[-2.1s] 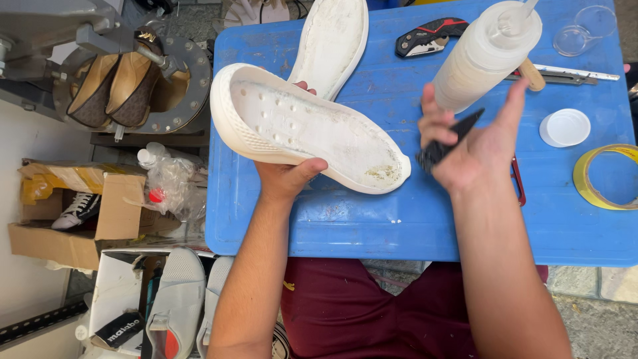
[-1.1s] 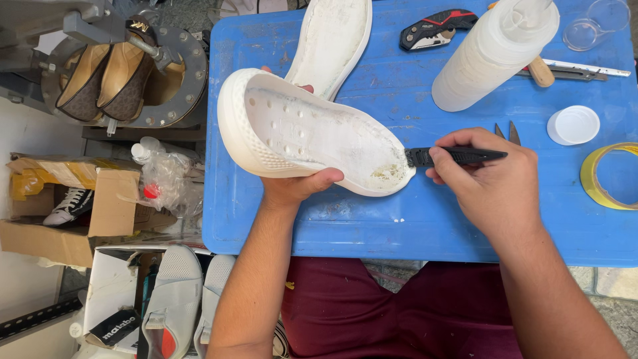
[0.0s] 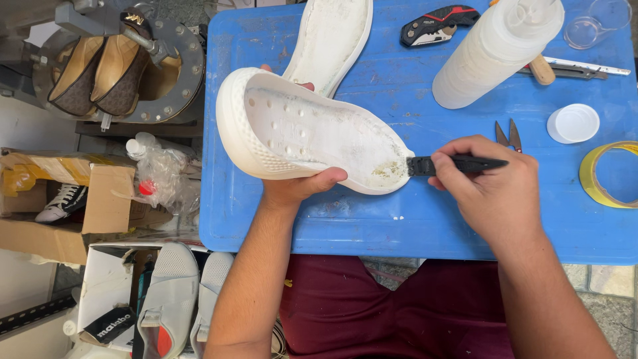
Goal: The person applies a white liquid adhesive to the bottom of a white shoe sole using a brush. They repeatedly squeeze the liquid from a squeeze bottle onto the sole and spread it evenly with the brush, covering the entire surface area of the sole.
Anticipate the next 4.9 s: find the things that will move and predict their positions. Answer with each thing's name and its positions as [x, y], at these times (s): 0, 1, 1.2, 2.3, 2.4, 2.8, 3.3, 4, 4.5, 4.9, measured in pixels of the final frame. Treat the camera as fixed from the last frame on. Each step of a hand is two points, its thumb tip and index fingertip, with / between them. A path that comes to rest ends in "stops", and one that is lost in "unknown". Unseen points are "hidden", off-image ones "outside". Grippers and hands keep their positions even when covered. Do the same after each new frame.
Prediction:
white shoe sole: [314, 135] [313, 176] [339, 186] [363, 184] [364, 184] [365, 185] [371, 182] [371, 180] [382, 189] [389, 189]
black brush: [457, 165] [482, 157] [497, 156] [470, 139] [464, 142] [447, 158] [453, 150] [430, 170] [512, 137] [492, 130]
left hand: [346, 172]/[265, 87] [300, 219]/[179, 159] [301, 237]/[238, 172] [355, 240]/[321, 168] [355, 242]/[322, 170] [361, 240]/[327, 166] [373, 231]/[346, 150] [362, 226]/[347, 130] [380, 241]/[349, 147] [388, 242]/[364, 148]
right hand: [438, 157]/[438, 156] [492, 144]/[482, 145] [488, 152]/[493, 142] [449, 140]/[456, 127] [445, 144]/[452, 133] [434, 159]/[443, 150] [439, 155]/[444, 146] [420, 176]/[414, 158] [496, 141]/[503, 126] [477, 132]/[482, 117]

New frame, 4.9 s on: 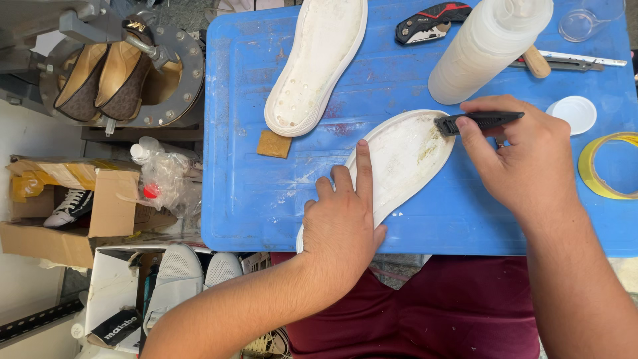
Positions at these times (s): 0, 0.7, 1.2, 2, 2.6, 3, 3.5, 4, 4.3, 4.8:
white shoe sole: [381, 182] [378, 180] [364, 182] [369, 173] [365, 172] [366, 172] [367, 173] [367, 167] stops
black brush: [478, 121] [450, 140] [421, 157] [386, 182] [415, 180] [451, 142] [405, 163] [318, 187] [325, 183] [318, 189]
left hand: [382, 234]/[355, 143] [380, 234]/[353, 140] [342, 240]/[324, 130] [305, 229]/[271, 139] [305, 228]/[273, 145] [307, 229]/[272, 148] stops
right hand: [463, 123]/[468, 108] [435, 146]/[434, 130] [413, 167]/[407, 149] [392, 192]/[374, 180] [418, 189]/[397, 177] [436, 139]/[438, 130] [394, 161]/[397, 150] [306, 186]/[307, 178] [311, 183]/[312, 175] [307, 189]/[308, 179]

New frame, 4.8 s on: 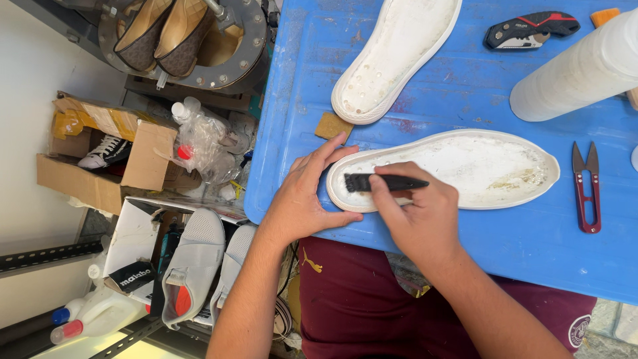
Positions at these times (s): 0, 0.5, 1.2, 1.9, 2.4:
white shoe sole: [443, 171] [439, 172] [447, 190] [425, 226] [418, 206]
black brush: [387, 182] [467, 172] [452, 178] [579, 166] [580, 164]
left hand: [360, 222]/[343, 133] [358, 220]/[340, 129] [360, 215]/[362, 142] [329, 127]/[360, 111] [394, 104]/[437, 107]
right hand: [376, 180]/[378, 171] [447, 170]/[450, 155] [439, 186]/[449, 169] [609, 169]/[588, 171] [601, 168]/[589, 169]

